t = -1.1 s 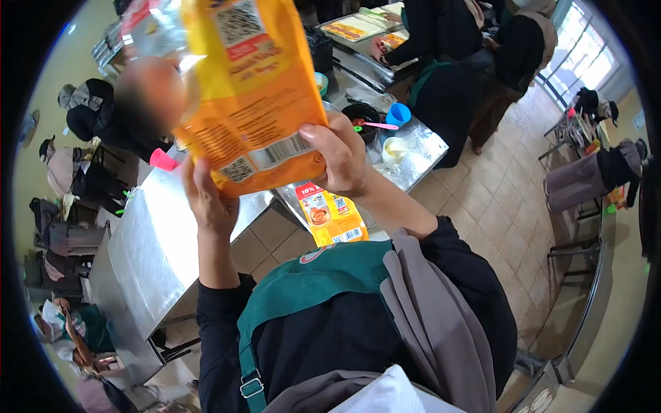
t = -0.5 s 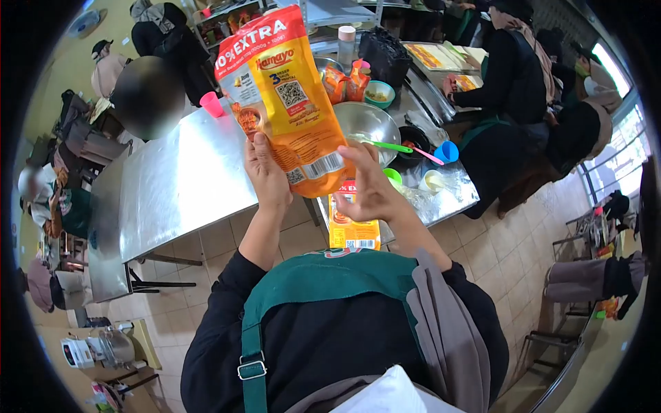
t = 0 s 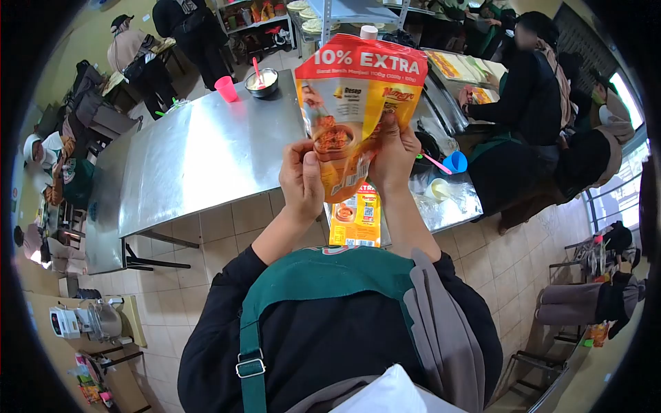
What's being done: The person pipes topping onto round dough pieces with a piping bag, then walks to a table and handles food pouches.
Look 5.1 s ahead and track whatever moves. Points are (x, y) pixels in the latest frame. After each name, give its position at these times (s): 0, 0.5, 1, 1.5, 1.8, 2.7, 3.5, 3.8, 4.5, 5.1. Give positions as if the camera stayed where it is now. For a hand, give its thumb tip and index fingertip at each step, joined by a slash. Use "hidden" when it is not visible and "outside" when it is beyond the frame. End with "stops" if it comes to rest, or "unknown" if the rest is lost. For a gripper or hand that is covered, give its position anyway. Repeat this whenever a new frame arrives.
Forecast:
orange mayonnaise pouch: (356, 108) (372, 110) (314, 148) (270, 171) (271, 167) stops
left hand: (312, 153)/(313, 145) (338, 151)/(326, 160) (275, 171)/(273, 168) (235, 169)/(233, 166) (235, 165)/(230, 158) (244, 199)/(246, 183) (243, 195)/(244, 182) (244, 198)/(246, 187) (244, 193)/(243, 179) (244, 191)/(243, 178)
right hand: (389, 115)/(381, 107) (408, 113)/(400, 105) (344, 141)/(337, 138) (286, 167)/(287, 165) (279, 175)/(280, 182) (222, 180)/(228, 163) (227, 176)/(228, 162) (224, 174)/(225, 159) (248, 153)/(255, 137) (250, 169)/(256, 152)

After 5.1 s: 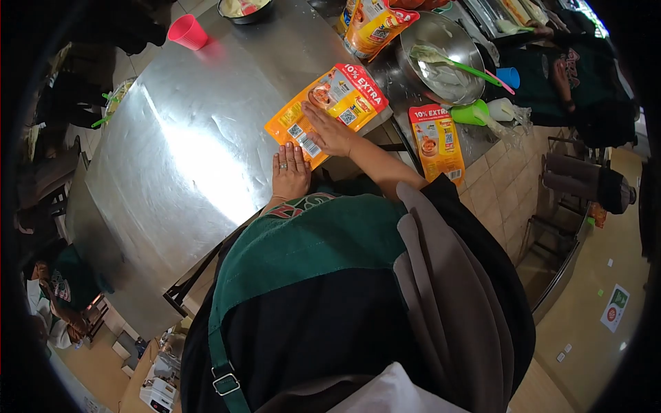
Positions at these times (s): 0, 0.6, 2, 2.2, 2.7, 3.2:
left hand: (306, 164)/(296, 147) (296, 154)/(284, 130) (298, 146)/(281, 125) (291, 147)/(272, 124) (497, 152)/(495, 135) (492, 119)/(489, 120)
right hand: (309, 135)/(306, 108) (275, 155)/(266, 130) (323, 138)/(323, 109) (387, 126)/(393, 113) (515, 139)/(515, 136) (525, 120)/(524, 118)

